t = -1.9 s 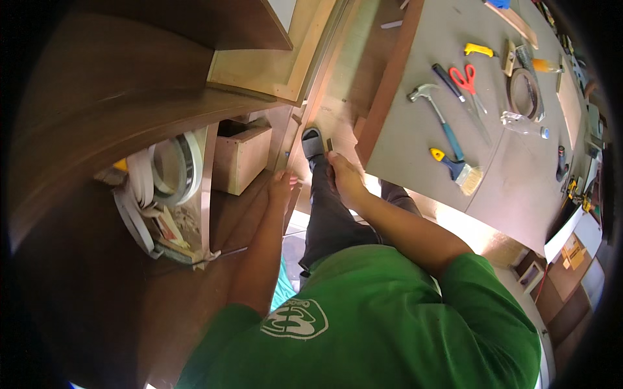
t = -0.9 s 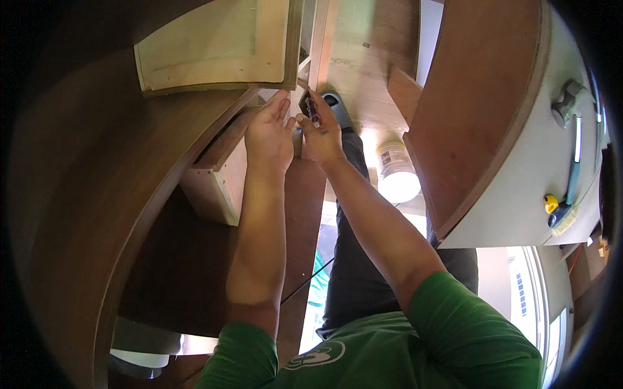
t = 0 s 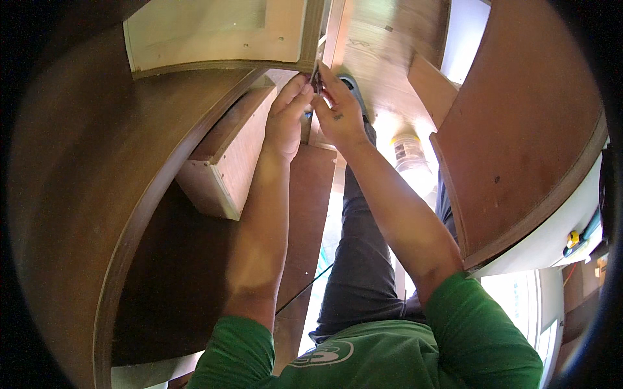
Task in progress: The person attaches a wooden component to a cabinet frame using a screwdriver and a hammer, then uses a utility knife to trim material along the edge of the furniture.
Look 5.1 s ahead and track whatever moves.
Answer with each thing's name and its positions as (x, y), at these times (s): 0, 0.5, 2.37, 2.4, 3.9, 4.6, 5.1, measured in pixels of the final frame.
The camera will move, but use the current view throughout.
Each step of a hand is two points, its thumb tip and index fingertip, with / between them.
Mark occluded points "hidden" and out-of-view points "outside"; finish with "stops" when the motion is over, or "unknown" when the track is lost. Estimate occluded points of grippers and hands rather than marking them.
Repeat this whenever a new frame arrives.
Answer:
left hand: (308, 86)/(315, 73) (320, 85)/(329, 81) (315, 86)/(321, 78) (315, 86)/(320, 78) (313, 85)/(318, 84) (300, 83)/(307, 79) (302, 83)/(309, 78)

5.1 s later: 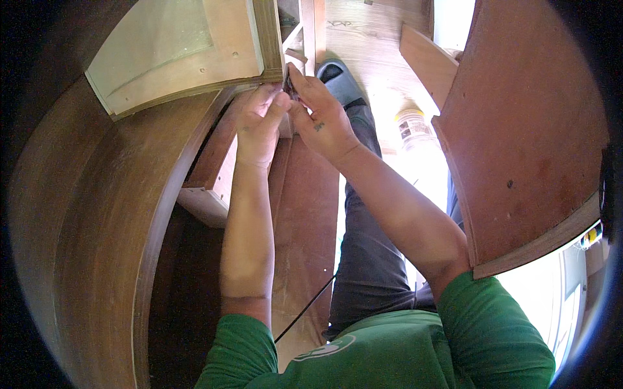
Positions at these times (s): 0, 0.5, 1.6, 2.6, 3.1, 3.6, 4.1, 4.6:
left hand: (278, 90)/(286, 80) (288, 90)/(292, 85) (288, 89)/(294, 89) (288, 96)/(298, 97) (289, 95)/(295, 86) (286, 90)/(298, 76) (286, 86)/(303, 85) (291, 86)/(298, 76)
right hand: (287, 106)/(293, 68) (290, 107)/(292, 69) (289, 107)/(293, 75) (289, 114)/(294, 79) (291, 115)/(296, 75) (292, 108)/(289, 81) (294, 105)/(287, 87) (296, 105)/(292, 80)

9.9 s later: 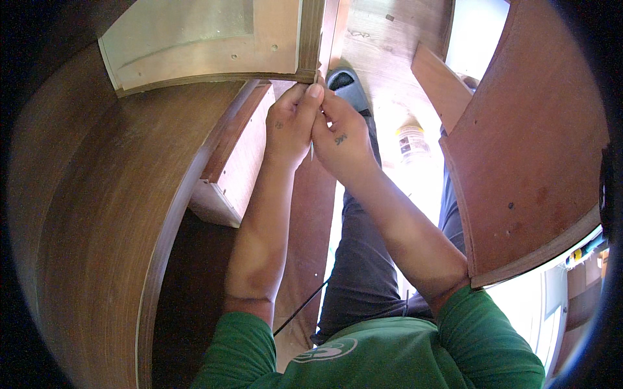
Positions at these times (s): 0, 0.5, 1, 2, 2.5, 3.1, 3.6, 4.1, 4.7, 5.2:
flat metal plane blade with MaxSell label: (317, 80) (317, 76) (319, 73) (406, 204) (430, 205) (427, 211) (426, 217) (425, 227) (429, 292) hidden
left hand: (316, 86)/(326, 90) (317, 83)/(325, 81) (318, 78)/(324, 90) (349, 65)/(358, 65) (334, 87)/(321, 69) (332, 82)/(327, 69) (325, 57)/(331, 70) (319, 58)/(330, 67) (304, 67)/(306, 71) (348, 88)/(355, 97)
right hand: (315, 104)/(312, 88) (316, 107)/(315, 79) (315, 96)/(311, 80) (396, 208)/(404, 184) (425, 217)/(429, 190) (423, 223)/(425, 196) (421, 229)/(424, 202) (422, 239)/(424, 210) (427, 310)/(426, 275) unknown

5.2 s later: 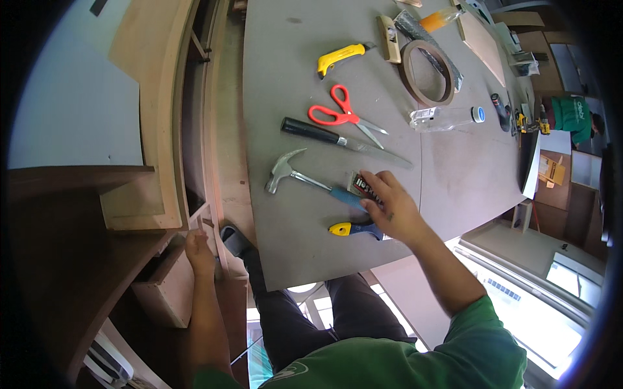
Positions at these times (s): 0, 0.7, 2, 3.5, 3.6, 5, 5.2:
yellow and black utility knife: (342, 56) (357, 59) (316, 189) (299, 215) (298, 215) (281, 226) (280, 225)
left hand: (199, 229)/(204, 232) (345, 75)/(334, 59) (318, 216)/(312, 221) (310, 238)/(296, 227) (310, 238)/(296, 227) (291, 246)/(278, 247) (290, 241)/(279, 242)
right hand: (367, 204)/(364, 176) (392, 188)/(393, 165) (325, 204)/(311, 195) (317, 209)/(295, 210) (317, 209)/(296, 210) (303, 219)/(283, 218) (300, 222)/(282, 217)

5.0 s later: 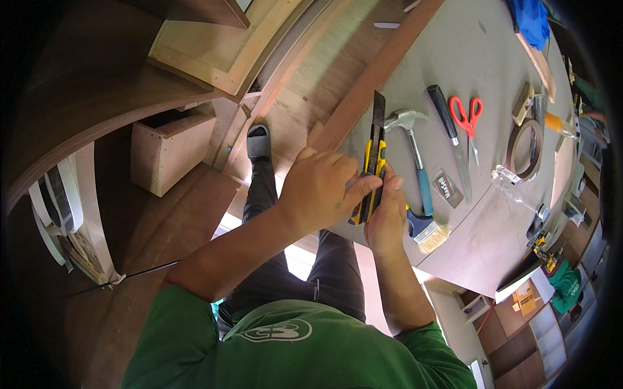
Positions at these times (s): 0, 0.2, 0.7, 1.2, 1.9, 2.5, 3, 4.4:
flat metal plane blade with MaxSell label: (447, 188) (447, 188) (447, 188) (447, 188) (444, 161) (441, 139) (466, 147) (470, 148)
yellow and black utility knife: (373, 165) (375, 164) (370, 161) (363, 162) (324, 170) (249, 153) (244, 124) (247, 119)
left hand: (364, 190)/(352, 181) (369, 185)/(357, 178) (364, 180)/(348, 184) (357, 186)/(352, 174) (322, 188)/(332, 155) (242, 155)/(252, 148) (243, 130)/(250, 129) (249, 125)/(253, 123)
right hand: (403, 176)/(368, 159) (402, 176)/(370, 157) (387, 173)/(366, 153) (381, 159)/(351, 166) (426, 170)/(431, 149) (424, 153)/(436, 136) (441, 155)/(456, 140) (445, 157)/(458, 141)

